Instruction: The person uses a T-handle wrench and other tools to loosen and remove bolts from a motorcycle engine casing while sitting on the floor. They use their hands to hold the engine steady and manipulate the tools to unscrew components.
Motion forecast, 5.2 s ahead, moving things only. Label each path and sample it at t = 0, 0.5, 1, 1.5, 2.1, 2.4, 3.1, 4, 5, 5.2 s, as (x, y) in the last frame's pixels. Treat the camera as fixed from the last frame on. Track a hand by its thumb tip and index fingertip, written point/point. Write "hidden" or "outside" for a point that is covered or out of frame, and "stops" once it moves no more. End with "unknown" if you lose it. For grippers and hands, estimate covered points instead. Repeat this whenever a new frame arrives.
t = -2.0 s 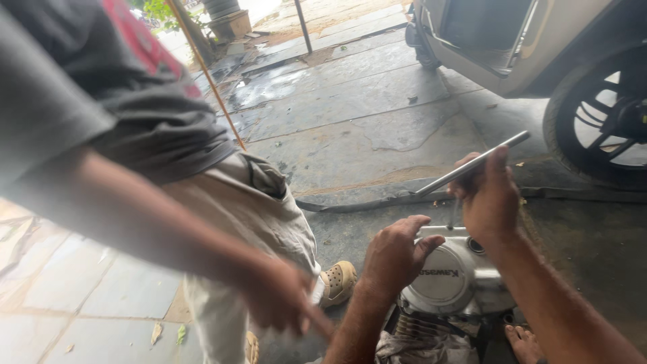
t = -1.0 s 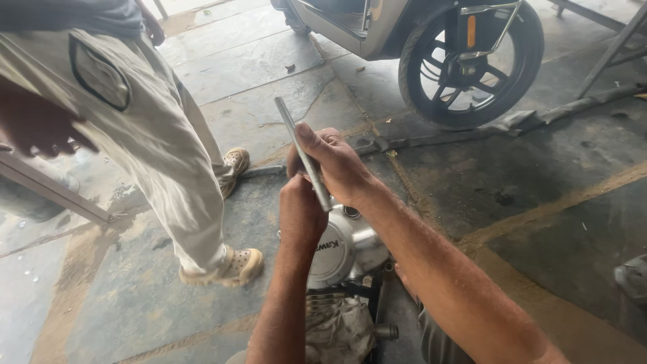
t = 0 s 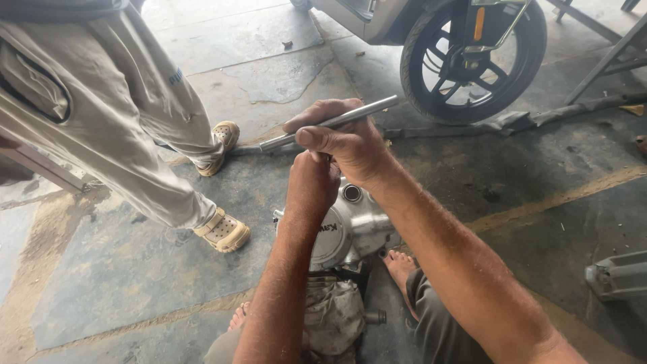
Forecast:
steel T-handle wrench: (330, 124) (400, 105) (535, 116) (545, 127) (512, 164) (389, 141) (373, 162) (452, 186) (467, 181) (445, 185)
left hand: (334, 156)/(334, 157) (362, 152)/(353, 149) (386, 228)/(385, 219) outside (190, 249)/(194, 209) (143, 133)/(129, 122) outside (366, 251)/(356, 243) (372, 259)/(362, 246) (377, 254)/(363, 239)
right hand: (302, 138)/(292, 134) (425, 84)/(379, 119) (589, 80)/(508, 85) (593, 103)/(533, 105) (539, 101)/(515, 139) (477, 92)/(457, 126) (428, 125)/(414, 150) (446, 125)/(418, 146) (452, 149)/(422, 164) (448, 147)/(423, 154)

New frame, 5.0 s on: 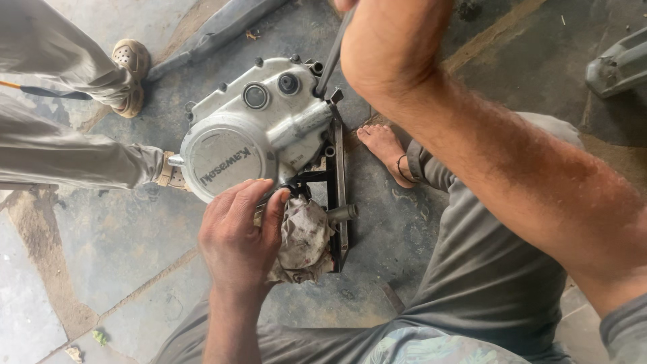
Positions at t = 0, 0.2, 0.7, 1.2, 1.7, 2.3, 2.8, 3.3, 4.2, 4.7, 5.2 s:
steel T-handle wrench: (337, 45) (316, 63) (299, 29) (271, 57) (265, 54) (301, 48) (277, 49) (298, 49) (305, 66) (344, 89) (320, 84)
left hand: (286, 193)/(266, 184) (286, 188)/(265, 175) (363, 99)/outside (259, 145)/(237, 100) (291, 76)/(297, 79) (314, 69)/(282, 40) (298, 80)/(291, 78) (308, 79)/(300, 81) (305, 76)/(311, 84) (318, 83)/(313, 77) (328, 132)/(323, 117)
right hand: outside/(259, 48) outside/(264, 25) (227, 48)/(229, 74) (267, 29)/(305, 87) (254, 38)/(235, 63) (274, 21)/(242, 28) (247, 93)/(272, 75) (313, 105)/(238, 57) (284, 77)/(302, 100) (373, 87)/(275, 111) (272, 74)/(255, 87)

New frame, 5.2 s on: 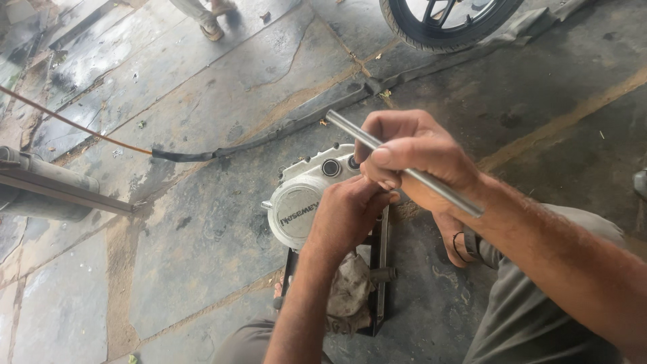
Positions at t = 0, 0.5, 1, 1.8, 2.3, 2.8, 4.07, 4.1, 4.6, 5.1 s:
steel T-handle wrench: (402, 164) (425, 200) (412, 171) (388, 178) (395, 197) (395, 186) (380, 194) (380, 193) (388, 198) (419, 161)
left hand: (397, 197)/(394, 185) (384, 199)/(381, 200) (394, 195)/(389, 190) (387, 189)/(380, 192) (399, 202)/(380, 166) (393, 193)/(388, 189) (381, 185)/(379, 193) (379, 185)/(378, 195) (386, 193)/(384, 193) (380, 207)/(381, 192)
right hand: (385, 156)/(367, 161) (411, 207)/(390, 213) (390, 180)/(375, 152) (412, 185)/(367, 142) (384, 152)/(362, 203) (393, 199)/(360, 195) (362, 212)/(316, 173) (359, 212)/(317, 172) (372, 211)/(328, 176) (389, 162)/(325, 134)

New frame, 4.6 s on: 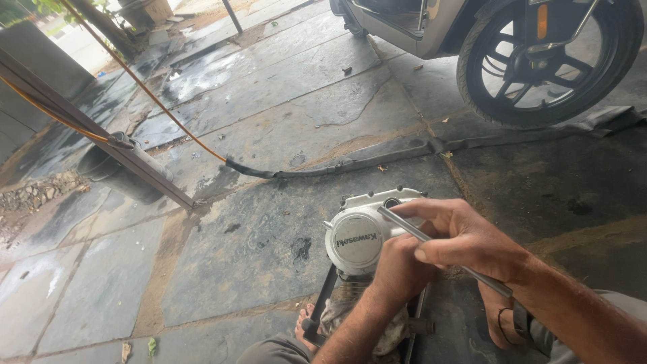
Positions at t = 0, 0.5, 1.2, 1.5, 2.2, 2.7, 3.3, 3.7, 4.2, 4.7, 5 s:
steel T-handle wrench: (442, 251) (486, 222) (447, 256) (459, 281) (416, 276) (392, 279) (421, 261) (441, 288) (423, 273) (433, 252) (480, 278)
left hand: (436, 247)/(435, 247) (432, 258)/(434, 245) (421, 278)/(421, 270) (421, 278)/(419, 272) (403, 268)/(400, 260) (421, 281)/(422, 274) (425, 276)/(422, 264) (447, 289)/(444, 284) (434, 284)/(438, 279) (444, 272)/(438, 271) (442, 274)/(440, 269)
right hand: (432, 256)/(392, 218) (474, 213)/(418, 180) (419, 262)/(387, 218) (436, 297)/(395, 254) (361, 258)/(379, 250) (367, 314)/(354, 293) (408, 271)/(398, 241) (460, 308)/(417, 279) (409, 292)/(376, 283) (429, 267)/(413, 267) (460, 285)/(444, 290)

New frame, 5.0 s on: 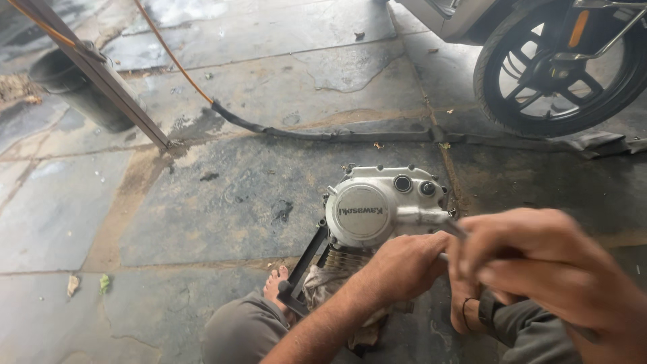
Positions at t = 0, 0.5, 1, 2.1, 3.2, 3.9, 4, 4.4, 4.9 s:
steel T-handle wrench: (500, 268) (476, 247) (447, 260) (430, 260) (432, 264) (406, 240) (405, 238) (401, 257) (394, 263)
left hand: (450, 258)/(447, 253) (401, 261)/(404, 255) (395, 261)/(395, 256) (390, 252)/(395, 257) (436, 247)/(433, 245) (412, 251)/(410, 240) (412, 256)/(410, 236) (411, 252)/(404, 254) (406, 259)/(395, 259)
right hand: (492, 273)/(477, 275) (457, 229)/(452, 230) (427, 245)/(418, 241) (408, 273)/(401, 222) (371, 271)/(386, 256) (406, 235)/(376, 240) (401, 241)/(374, 229) (374, 252)/(380, 236) (404, 306)/(397, 265)

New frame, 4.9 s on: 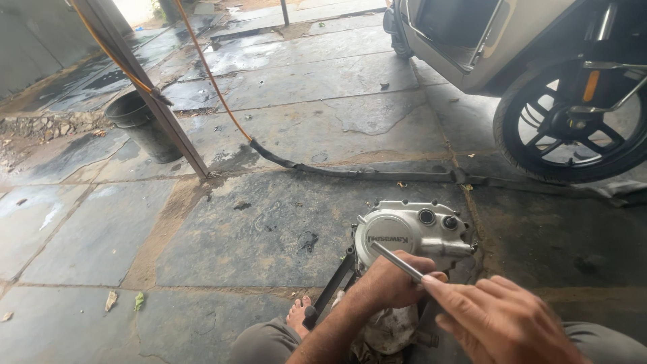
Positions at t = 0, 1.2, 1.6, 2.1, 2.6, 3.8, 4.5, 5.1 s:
steel T-handle wrench: (430, 283) (443, 288) (430, 275) (434, 278) (433, 273) (439, 283) stops
left hand: (440, 282)/(429, 282) (435, 291)/(431, 284) (432, 279)/(425, 284) (437, 281)/(432, 279) (435, 276)/(434, 273) (448, 278)/(442, 283) (450, 281)/(449, 278) (449, 273)/(442, 278)
right hand: (442, 322)/(435, 281) (440, 291)/(413, 268) (426, 291)/(415, 253) (474, 301)/(431, 261) (467, 268)/(429, 261) (408, 262)/(408, 249) (406, 262)/(402, 249) (414, 256)/(409, 239)

